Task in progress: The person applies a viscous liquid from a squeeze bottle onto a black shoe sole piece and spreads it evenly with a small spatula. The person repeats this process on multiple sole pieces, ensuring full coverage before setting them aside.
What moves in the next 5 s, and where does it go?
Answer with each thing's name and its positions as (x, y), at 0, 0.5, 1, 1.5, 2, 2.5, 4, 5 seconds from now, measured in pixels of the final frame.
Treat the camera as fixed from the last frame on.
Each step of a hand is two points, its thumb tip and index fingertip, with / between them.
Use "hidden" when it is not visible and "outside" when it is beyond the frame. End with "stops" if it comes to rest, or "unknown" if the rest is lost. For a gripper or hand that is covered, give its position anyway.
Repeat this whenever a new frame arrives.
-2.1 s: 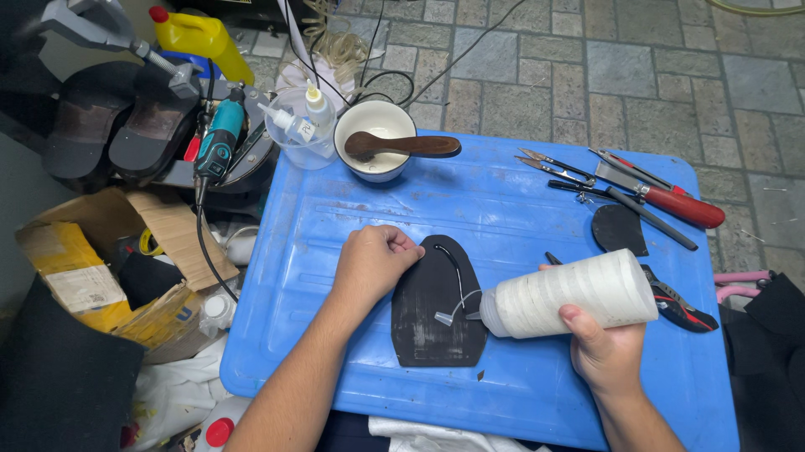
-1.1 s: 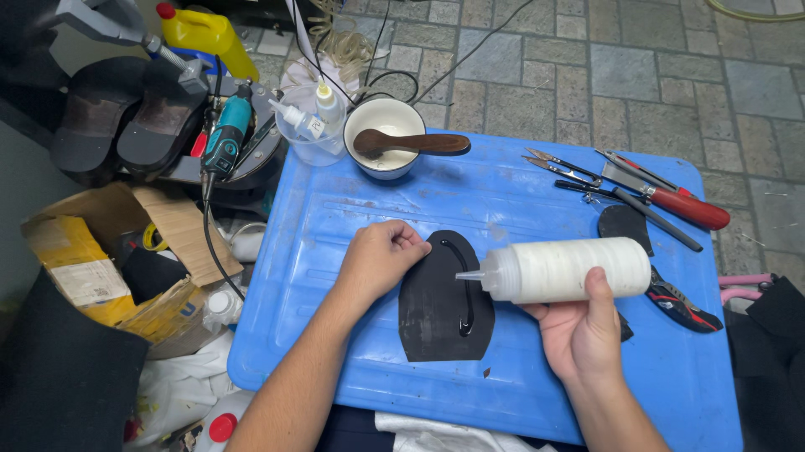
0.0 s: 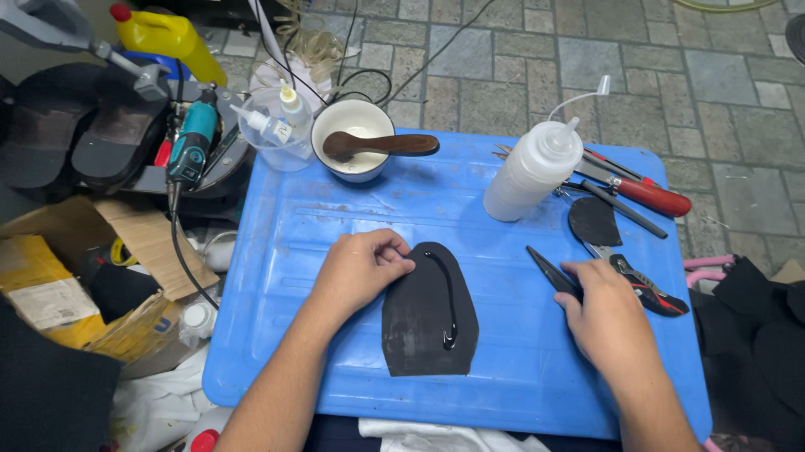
large black sole piece: (429, 313) (429, 313) (429, 313) (429, 313) (429, 313) (429, 313) (427, 333) (434, 340)
small black spreader brush: (558, 279) (463, 236) (485, 240) (468, 248) (480, 246) (481, 259) (499, 272) (490, 277)
left hand: (408, 269)/(402, 258) (405, 273)/(399, 259) (405, 275)/(400, 262) (407, 276)/(402, 265) (407, 276)/(401, 264) (405, 278)/(400, 266) (387, 291)/(383, 279) (383, 307)/(375, 287)
right hand: (558, 299)/(569, 270) (460, 244)/(468, 234) (479, 255)/(505, 223) (466, 251)/(473, 240) (474, 246)/(487, 249) (480, 258)/(492, 257) (485, 272)/(494, 275) (480, 280)/(489, 278)

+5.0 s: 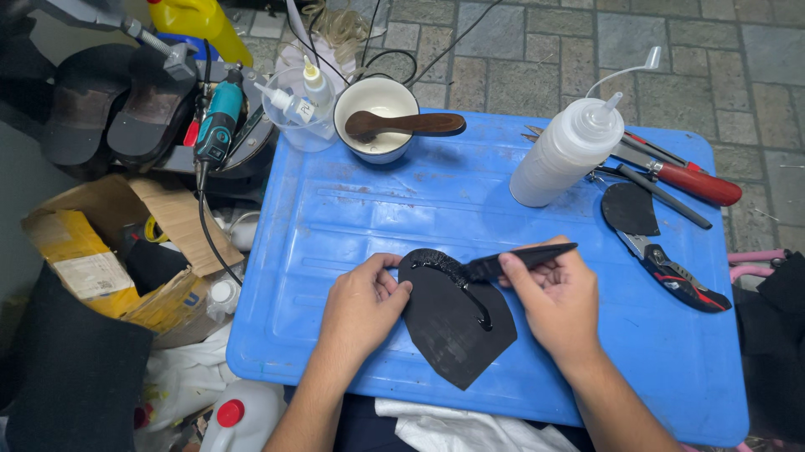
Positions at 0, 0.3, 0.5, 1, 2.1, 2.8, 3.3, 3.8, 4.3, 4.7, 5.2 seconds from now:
large black sole piece: (455, 319) (458, 322) (458, 323) (462, 328) (471, 316) (475, 313) (475, 314) (476, 314) (466, 304) stops
small black spreader brush: (518, 259) (526, 271) (549, 266) (538, 281) (564, 270) (537, 275) (548, 252) (565, 274) (505, 294) (506, 313) (511, 285)
left hand: (407, 286)/(398, 266) (409, 293)/(396, 285) (407, 300)/(395, 300) (420, 341)/(374, 298) (472, 372)/(428, 268) (488, 363)/(420, 283) (487, 364)/(421, 284) (492, 360)/(419, 284) (487, 354)/(421, 271) (481, 356)/(422, 263) (450, 354)/(412, 261)
right hand: (507, 262)/(517, 260) (516, 273)/(523, 267) (527, 270)/(538, 267) (530, 282)/(538, 275) (549, 269)/(558, 268) (539, 272)/(549, 270) (542, 253)/(553, 249) (543, 271)/(554, 267) (513, 306)/(503, 283) (511, 325)/(499, 299) (510, 300)/(501, 276)

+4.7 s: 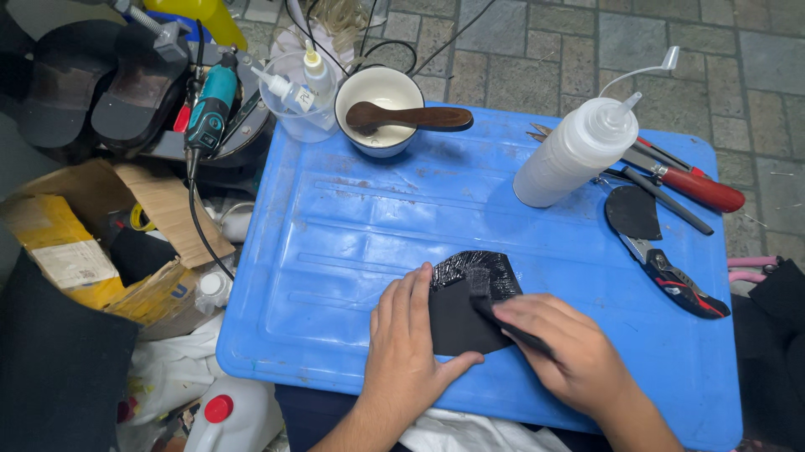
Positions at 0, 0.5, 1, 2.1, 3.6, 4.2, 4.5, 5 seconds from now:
small black spreader brush: (508, 319) (515, 290) (503, 309) (465, 302) (456, 323) (494, 296) (538, 284) (484, 295)
left hand: (479, 361)/(424, 264) (447, 358)/(414, 261) (435, 354)/(398, 254) (424, 348)/(404, 259) (423, 347)/(407, 265) (425, 341)/(409, 264) (425, 339)/(410, 268) (426, 337)/(413, 273)
right hand: (513, 331)/(502, 305) (512, 305)/(505, 281) (493, 310)/(484, 292) (474, 318)/(458, 292) (469, 334)/(441, 318) (504, 316)/(485, 289) (527, 292)/(523, 268) (495, 310)/(484, 280)

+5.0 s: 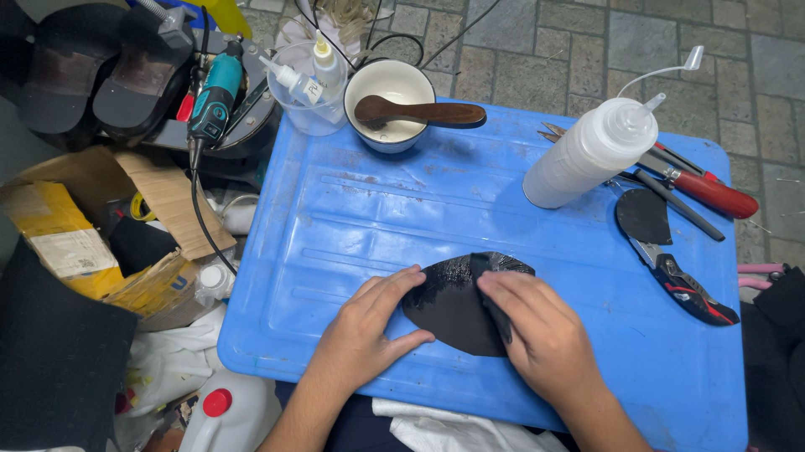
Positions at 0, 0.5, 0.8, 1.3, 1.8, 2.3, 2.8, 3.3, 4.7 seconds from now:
large black sole piece: (472, 304) (470, 305) (473, 306) (477, 306) (478, 305) (480, 306) (482, 307) (493, 311) (499, 292)
small black spreader brush: (492, 299) (496, 293) (486, 296) (479, 334) (544, 326) (482, 330) (537, 338) (501, 328) (504, 314)
left hand: (432, 341)/(421, 275) (432, 342)/(418, 273) (433, 343)/(417, 272) (434, 343)/(416, 278) (433, 342)/(417, 282) (435, 344)/(420, 283) (435, 344)/(420, 287) (454, 364)/(428, 300) (476, 356)/(429, 287)
right hand: (503, 315)/(492, 284) (490, 303)/(485, 279) (481, 307)/(471, 284) (485, 343)/(468, 318) (529, 329)/(535, 302) (493, 329)/(494, 297) (527, 357)/(531, 322) (516, 348)/(510, 310) (521, 332)/(496, 308)

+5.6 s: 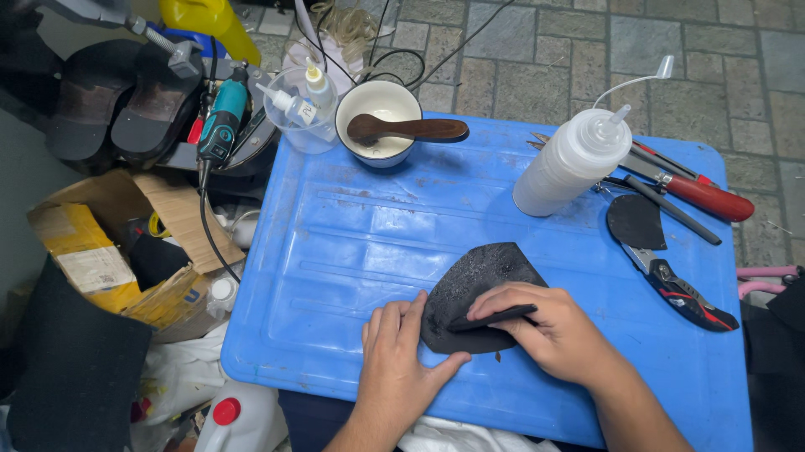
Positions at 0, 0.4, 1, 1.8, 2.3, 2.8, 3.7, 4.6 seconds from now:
white plastic squeeze bottle: (570, 163) (570, 163) (570, 163) (570, 163) (570, 163) (570, 163) (561, 218) (574, 224)
small black spreader brush: (492, 318) (485, 301) (484, 327) (618, 310) (611, 276) (534, 239) (597, 255) (610, 260)
left hand: (466, 362)/(421, 292) (464, 362)/(421, 293) (464, 363)/(421, 292) (451, 371)/(428, 351) (428, 231)/(426, 226) (454, 276)/(412, 218) (475, 303)/(427, 224) (470, 295)/(429, 227)
right hand: (497, 326)/(476, 313) (497, 315)/(476, 298) (498, 338)/(477, 328) (625, 302)/(613, 292) (617, 256)/(607, 246) (624, 186)/(502, 172) (548, 231)/(574, 208) (555, 236)/(590, 204)

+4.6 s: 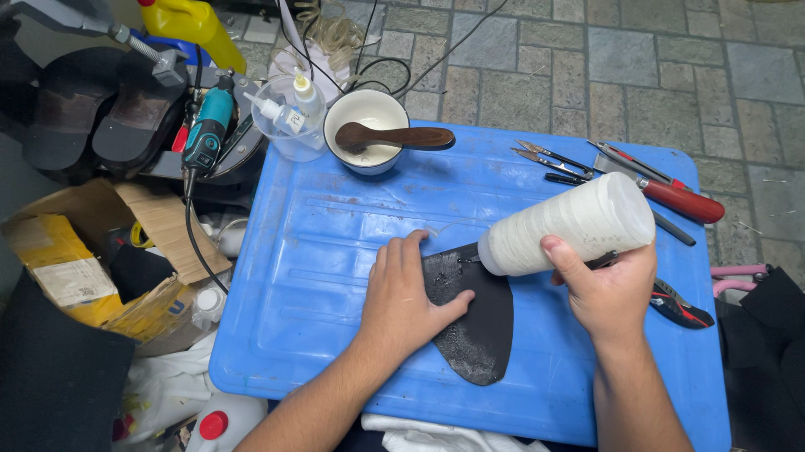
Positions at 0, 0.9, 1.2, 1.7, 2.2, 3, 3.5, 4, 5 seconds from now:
white plastic squeeze bottle: (565, 227) (591, 256) (594, 273) (597, 297) (584, 320) (541, 244) (417, 193) (334, 211) (333, 219)
small black spreader brush: (599, 261) (629, 294) (635, 311) (639, 337) (627, 358) (552, 296) (545, 300) (535, 267) (566, 252)
left hand: (465, 298)/(423, 232) (407, 269)/(397, 228) (407, 268)/(395, 228) (406, 269)/(395, 228) (404, 269)/(392, 229) (449, 298)/(449, 240) (426, 227)/(393, 167) (352, 233)/(276, 172) (474, 323)/(463, 258)
right hand: (546, 239)/(579, 208) (573, 269)/(600, 241) (576, 287)/(596, 269) (580, 313)/(597, 295) (567, 339)/(585, 313) (588, 234)/(547, 235) (523, 264)/(495, 261) (498, 267)/(499, 253) (567, 253)/(571, 244)

